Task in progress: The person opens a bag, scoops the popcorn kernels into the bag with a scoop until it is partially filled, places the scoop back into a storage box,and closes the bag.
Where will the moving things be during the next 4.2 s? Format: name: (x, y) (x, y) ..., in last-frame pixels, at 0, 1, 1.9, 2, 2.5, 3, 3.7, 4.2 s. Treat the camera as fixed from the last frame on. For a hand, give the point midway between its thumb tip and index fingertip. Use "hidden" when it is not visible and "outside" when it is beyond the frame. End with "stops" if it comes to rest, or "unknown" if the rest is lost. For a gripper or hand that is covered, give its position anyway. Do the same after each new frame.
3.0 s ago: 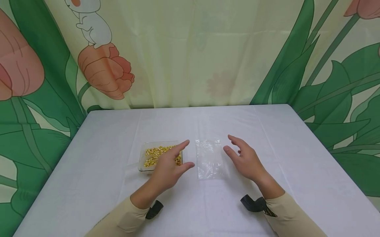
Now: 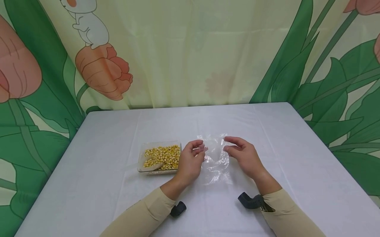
clear plastic zip bag: (214, 159) (214, 142) (213, 145) (213, 145) (213, 147) stops
left hand: (206, 148) (209, 142) (212, 142) (211, 143) (212, 147) (216, 154) (214, 154) (213, 154)
right hand: (226, 144) (225, 140) (219, 149) (219, 149) (225, 154) (219, 150) stops

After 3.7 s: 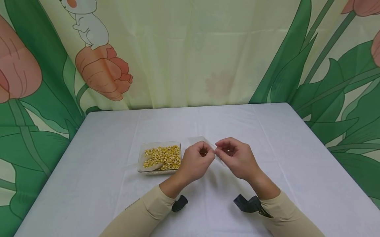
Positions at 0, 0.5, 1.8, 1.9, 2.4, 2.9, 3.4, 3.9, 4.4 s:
clear plastic zip bag: (211, 149) (211, 149) (218, 149) (218, 148) stops
left hand: (213, 154) (213, 154) (210, 156) (210, 154) (217, 146) (215, 146) stops
right hand: (218, 150) (218, 150) (233, 141) (234, 141) (232, 141) (231, 138) (229, 139) stops

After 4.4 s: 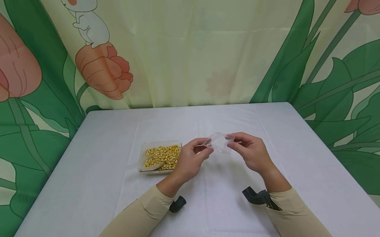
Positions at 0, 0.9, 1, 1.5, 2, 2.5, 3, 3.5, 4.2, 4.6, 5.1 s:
clear plastic zip bag: (219, 145) (218, 146) (217, 146) (214, 147) (211, 149) (210, 152) (209, 152) (209, 150) (203, 150) (201, 151) (200, 152)
left hand: (214, 145) (212, 148) (211, 147) (200, 146) (181, 141) (160, 146) (140, 153) (130, 164) (132, 168) (132, 166) (133, 162)
right hand: (230, 141) (230, 141) (228, 141) (224, 143) (219, 144) (214, 146) (213, 146) (213, 143) (206, 145) (204, 145) (202, 145)

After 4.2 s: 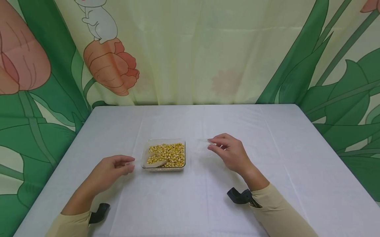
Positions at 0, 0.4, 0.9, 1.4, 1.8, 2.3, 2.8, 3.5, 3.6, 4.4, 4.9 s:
clear plastic zip bag: (207, 149) (206, 151) (204, 151) (203, 152) (203, 152) (202, 152) (202, 152) (201, 152) stops
translucent plastic scoop: (150, 161) (150, 160) (151, 159) (154, 159) (154, 158) (153, 157) (153, 155) (148, 151) (148, 151) (151, 148) (163, 146)
left hand: (135, 164) (136, 163) (137, 158) (140, 158) (138, 157) (136, 157) (134, 155) (125, 153) (125, 153) (129, 150) (140, 148)

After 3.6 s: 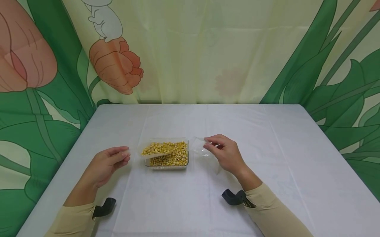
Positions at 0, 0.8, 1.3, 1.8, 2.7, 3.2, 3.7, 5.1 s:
translucent plastic scoop: (151, 150) (155, 146) (166, 145) (176, 146) (184, 150) (184, 149) (180, 146) (146, 144)
left hand: (128, 151) (132, 148) (143, 146) (154, 145) (166, 142) (168, 141) (163, 139) (131, 136)

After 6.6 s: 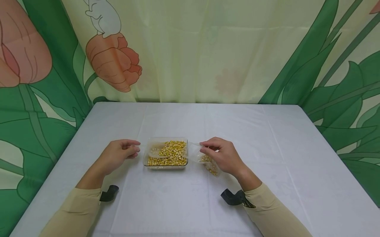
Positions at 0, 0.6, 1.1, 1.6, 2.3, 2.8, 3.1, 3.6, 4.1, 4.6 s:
translucent plastic scoop: (156, 149) (158, 150) (160, 150) (161, 150) (160, 151) (158, 151) (159, 150) (159, 148) (161, 147) (168, 147)

